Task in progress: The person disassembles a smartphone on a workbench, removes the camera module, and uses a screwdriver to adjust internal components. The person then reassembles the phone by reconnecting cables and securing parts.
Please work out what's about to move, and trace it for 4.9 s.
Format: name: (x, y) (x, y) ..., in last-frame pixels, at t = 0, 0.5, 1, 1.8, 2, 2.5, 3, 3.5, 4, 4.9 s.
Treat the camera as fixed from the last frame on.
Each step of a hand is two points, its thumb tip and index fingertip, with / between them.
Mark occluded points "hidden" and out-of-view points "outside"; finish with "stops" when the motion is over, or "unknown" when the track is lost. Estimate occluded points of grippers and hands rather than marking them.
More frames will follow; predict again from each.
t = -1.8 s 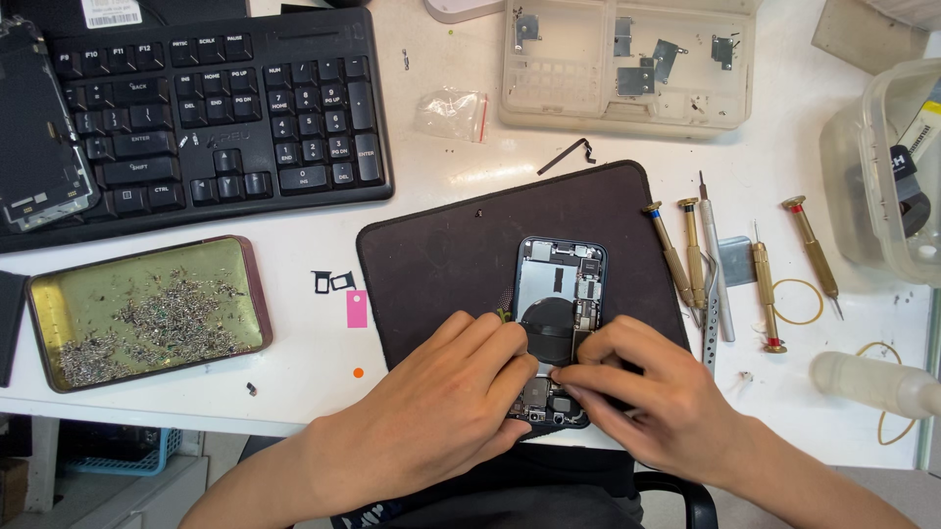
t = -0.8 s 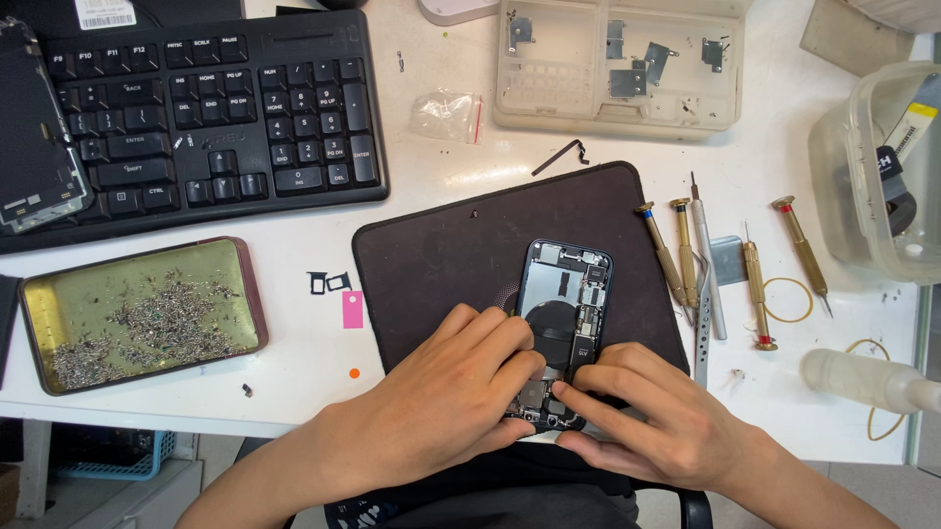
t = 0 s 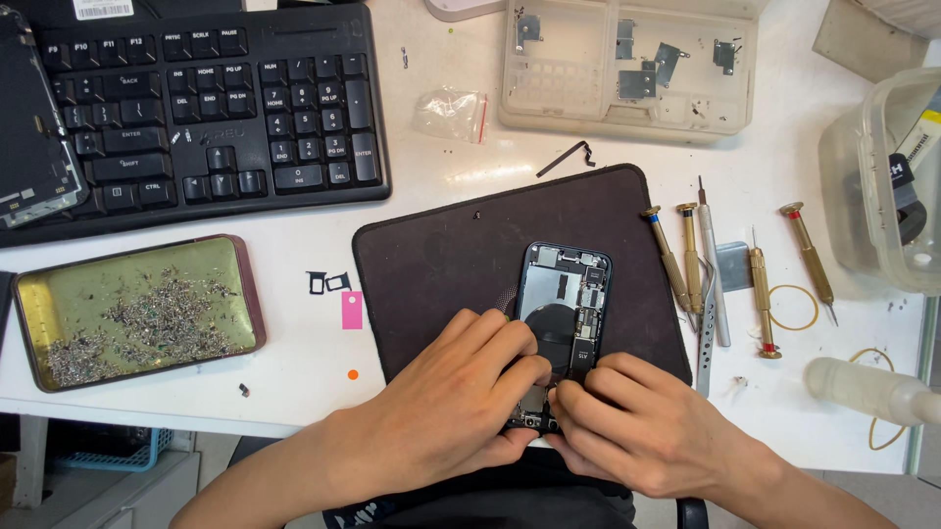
opened smartphone chassis: (559, 338) (557, 339) (552, 339) (546, 350) (537, 351) (544, 353) (549, 357) (550, 360) (534, 359) (535, 351)
left hand: (526, 441)/(539, 379) (526, 444)/(538, 379) (515, 438)/(528, 400) (457, 406)/(489, 375) (486, 456)/(475, 377) (478, 448)/(470, 369) (471, 436)/(468, 363) (473, 436)/(466, 338) (464, 417)/(468, 318) (463, 419)/(471, 318)
right hand: (555, 436)/(566, 409) (557, 450)/(552, 386) (559, 451)/(549, 387) (566, 408)/(499, 305) (556, 411)/(507, 310) (523, 447)/(492, 421) (517, 442)/(481, 414) (516, 446)/(481, 414) (568, 412)/(544, 317) (541, 424)/(511, 387)

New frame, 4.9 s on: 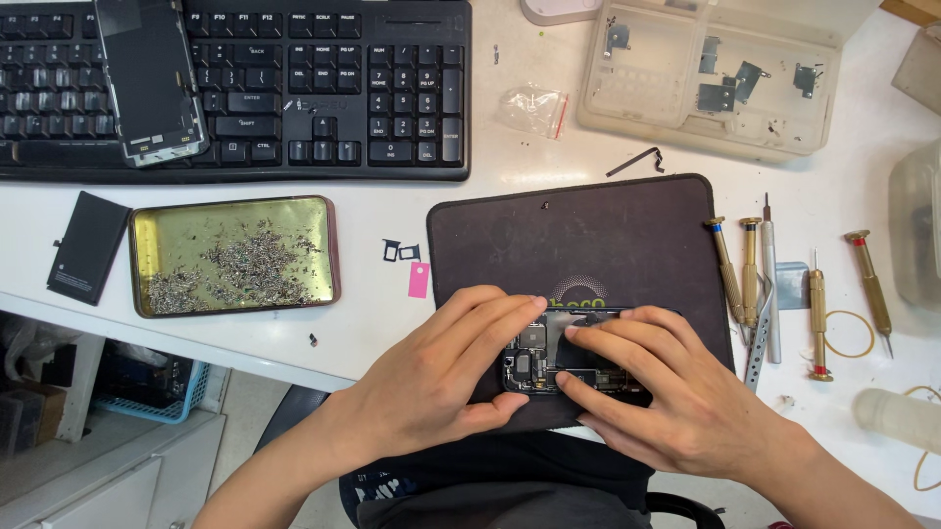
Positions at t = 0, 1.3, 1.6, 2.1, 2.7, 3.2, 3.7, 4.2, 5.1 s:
opened smartphone chassis: (585, 353) (593, 350) (604, 352) (597, 347) (610, 354) (593, 338) stops
left hand: (514, 404)/(537, 306) (522, 396)/(515, 378) (534, 414)/(531, 384) (539, 416)/(535, 395) (553, 257)/(554, 236) (564, 227)/(564, 208) (517, 230)/(554, 205) (652, 208)/(624, 203) (578, 232)/(580, 208)
right hand: (588, 422)/(564, 381) (594, 409)/(562, 373) (601, 423)/(590, 368) (606, 416)/(615, 327) (686, 385)/(718, 316) (764, 326)/(794, 273) (759, 325)/(786, 270) (766, 316)/(789, 270) (768, 301)/(788, 256)

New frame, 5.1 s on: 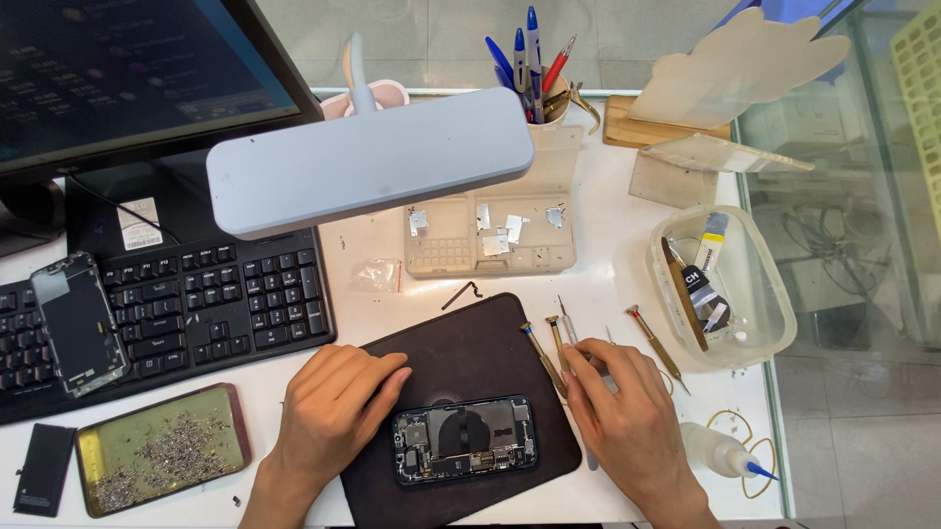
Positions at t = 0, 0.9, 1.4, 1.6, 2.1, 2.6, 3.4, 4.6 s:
left hand: (403, 373)/(396, 358) (393, 375)/(385, 362) (363, 434)/(352, 424) (377, 504)/(367, 492) (391, 505)/(384, 487) (389, 508)/(381, 493) (305, 380)/(295, 364) (566, 244)/(555, 245)

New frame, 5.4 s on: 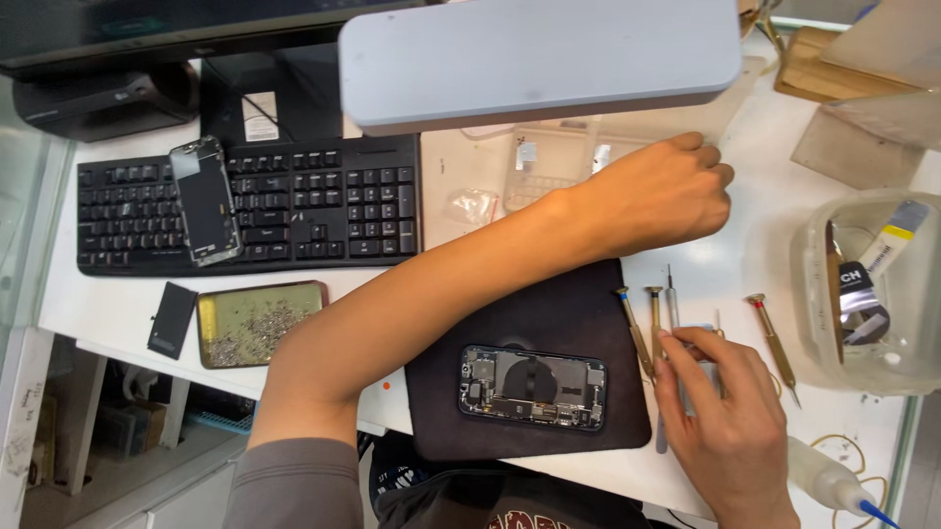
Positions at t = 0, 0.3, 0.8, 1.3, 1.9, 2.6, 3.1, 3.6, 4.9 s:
left hand: (691, 210)/(677, 207) (683, 209)/(676, 209) (554, 289)/(547, 273) (479, 329)/(466, 320) (432, 375)/(416, 371) (443, 382)/(418, 380) (438, 372)/(420, 368) (428, 344)/(417, 335) (420, 369)/(402, 366)
right hand: (663, 361)/(667, 333) (663, 364)/(664, 337) (658, 368)/(661, 338) (649, 362)/(648, 339) (638, 356)/(637, 334) stops

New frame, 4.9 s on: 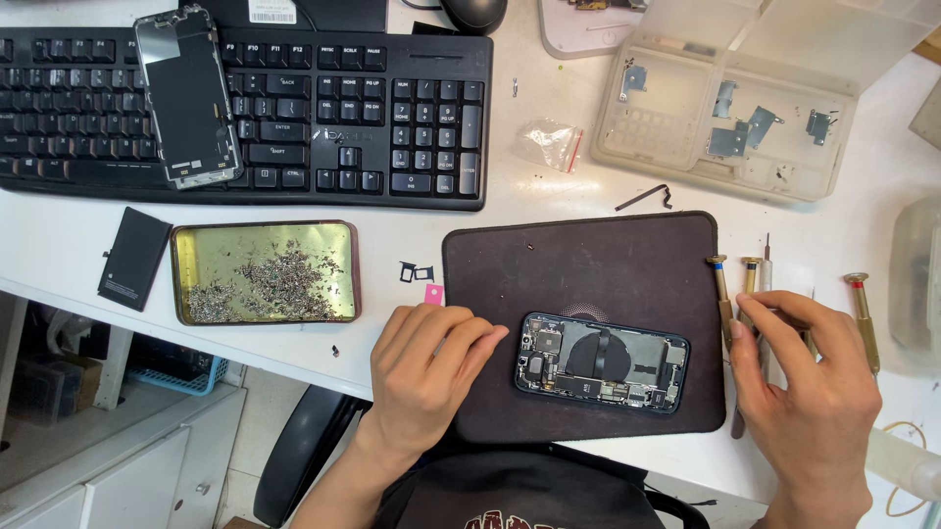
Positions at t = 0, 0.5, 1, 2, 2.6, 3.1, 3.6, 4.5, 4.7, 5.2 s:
opened smartphone chassis: (601, 363) (601, 363) (601, 363) (601, 363) (601, 363) (601, 363) (601, 363) (591, 345) (588, 347) (549, 339)
left hand: (499, 333)/(482, 329) (503, 338)/(484, 334) (509, 350)/(487, 345) (515, 351)/(496, 347) (519, 338)/(502, 337) (515, 342)/(500, 340) (515, 343)/(497, 342) (526, 436)/(509, 427) (541, 431)/(519, 419) (520, 376)/(513, 325)
right hand: (743, 322)/(746, 304) (744, 323)/(748, 298) (743, 322)/(747, 293) (783, 327)/(802, 297) (765, 343)/(785, 318) (775, 344)/(793, 314) (781, 350)/(800, 321) (595, 397)/(639, 304) (573, 408)/(651, 343) (512, 474)/(525, 411)

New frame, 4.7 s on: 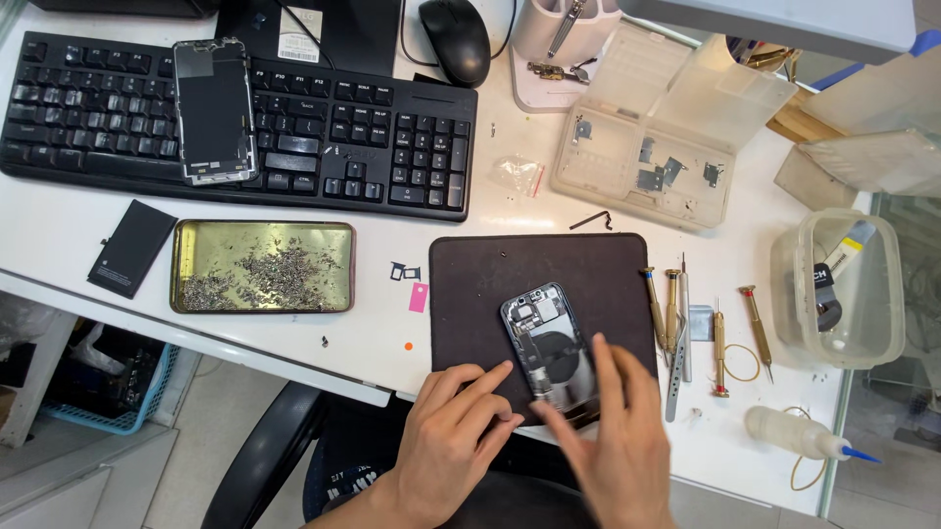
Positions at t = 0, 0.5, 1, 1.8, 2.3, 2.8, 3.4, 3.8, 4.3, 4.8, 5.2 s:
opened smartphone chassis: (551, 354) (520, 344) (528, 351) (558, 363) stops
brass screwdriver with blue collar: (656, 312) (656, 312) (656, 312) (656, 312) (656, 312) (663, 309) (587, 313) (576, 337) (570, 335) (582, 341) (561, 332)
left hand: (516, 425)/(497, 414) (498, 374)/(492, 327) (508, 385)/(493, 379) (524, 359)/(514, 351) (525, 362)/(513, 353) (521, 361)/(505, 356) (525, 351)/(505, 351) (524, 356)/(506, 350) (525, 359)/(507, 354) (533, 366)/(514, 343) (537, 376)/(519, 348)
right hand: (542, 408)/(605, 341) (487, 478)/(500, 410) (554, 421)/(574, 372) (704, 371)/(712, 352) (765, 334)/(773, 317) (647, 305)/(663, 293) (569, 322)/(607, 257) (557, 348)/(598, 278) (554, 345)/(591, 278) (559, 348)/(603, 306) (540, 337)/(566, 297)

